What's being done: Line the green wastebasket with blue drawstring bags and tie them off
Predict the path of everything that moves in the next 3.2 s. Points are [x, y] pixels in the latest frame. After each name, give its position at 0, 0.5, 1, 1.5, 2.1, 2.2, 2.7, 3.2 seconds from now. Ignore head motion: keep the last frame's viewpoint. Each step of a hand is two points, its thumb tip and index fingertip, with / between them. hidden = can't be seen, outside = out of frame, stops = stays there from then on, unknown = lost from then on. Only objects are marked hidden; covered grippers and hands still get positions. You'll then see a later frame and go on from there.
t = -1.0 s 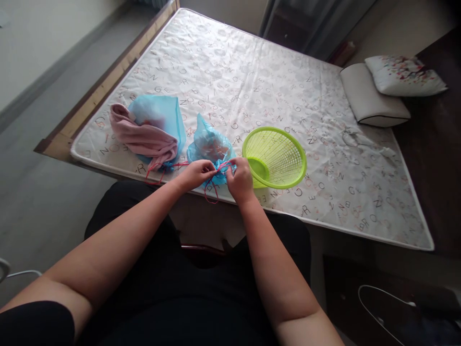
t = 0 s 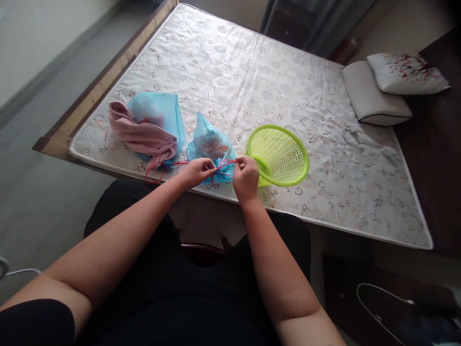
small blue plastic bag with red drawstring: [211, 150] [211, 151] [212, 151] [211, 150] [213, 154] [212, 154] [212, 159] [212, 160]
left hand: [219, 171]/[213, 173] [219, 172]/[214, 174] [212, 171]/[210, 173] [215, 172]/[213, 173] [199, 178]/[197, 178] [201, 177]/[203, 172] [208, 165]/[209, 165] [203, 159]/[205, 160]
right hand: [236, 163]/[231, 159] [224, 167]/[223, 170] [239, 161]/[233, 153] [230, 165]/[228, 169] [267, 156]/[262, 155] [261, 155]/[257, 156] [243, 156]/[242, 158] [220, 188]/[220, 183]

